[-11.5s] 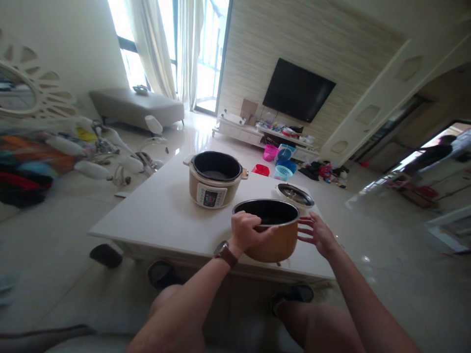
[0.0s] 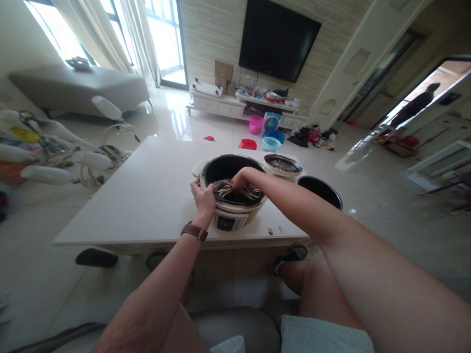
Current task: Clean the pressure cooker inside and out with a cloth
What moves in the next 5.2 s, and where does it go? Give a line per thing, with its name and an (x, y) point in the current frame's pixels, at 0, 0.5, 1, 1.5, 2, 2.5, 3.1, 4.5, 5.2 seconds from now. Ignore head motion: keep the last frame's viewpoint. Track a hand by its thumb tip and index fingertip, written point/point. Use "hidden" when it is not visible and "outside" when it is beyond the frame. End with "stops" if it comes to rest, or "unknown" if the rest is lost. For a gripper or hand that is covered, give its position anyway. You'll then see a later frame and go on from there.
brown patterned cloth: (232, 191) (232, 191) (232, 185) (230, 187) (227, 171) (232, 186) (234, 190) (221, 151) (246, 188)
right hand: (235, 197)/(236, 196) (235, 198)/(236, 197) (231, 189)/(229, 189) (235, 199)/(230, 197) (235, 177)/(235, 183) (229, 189)/(225, 185) (243, 194)/(237, 192) (236, 158)/(223, 163) (253, 186)/(246, 182)

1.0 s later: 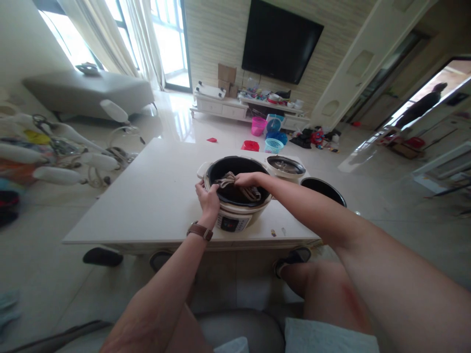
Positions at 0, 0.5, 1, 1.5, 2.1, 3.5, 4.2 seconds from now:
brown patterned cloth: (235, 186) (234, 188) (231, 172) (236, 187) (238, 191) (226, 153) (249, 189)
right hand: (235, 190)/(233, 190) (239, 200)/(234, 198) (239, 178)/(238, 184) (233, 190)/(229, 186) (248, 195)/(242, 193) (240, 159)/(228, 164) (256, 187)/(250, 183)

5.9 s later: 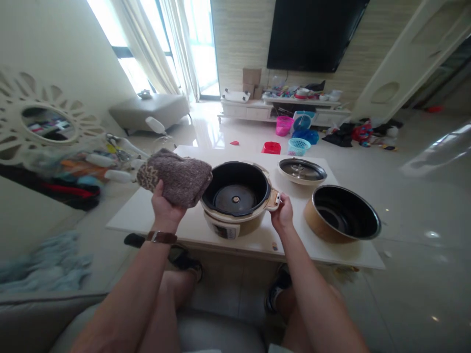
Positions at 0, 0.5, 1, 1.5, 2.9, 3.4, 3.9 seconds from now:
brown patterned cloth: (175, 177) (223, 157) (230, 175) (237, 189) hidden hidden hidden
cream and gold pressure cooker body: (235, 199) (239, 201) (241, 203) (240, 203) (239, 202) (239, 202) (248, 211)
left hand: (162, 178)/(171, 169) (225, 153)/(223, 151) unknown
right hand: (279, 193)/(276, 194) (280, 194)/(277, 195) (284, 198)/(281, 199) (287, 201)/(282, 201) (278, 203)/(276, 203) (273, 199)/(276, 205) (287, 204)/(289, 211)

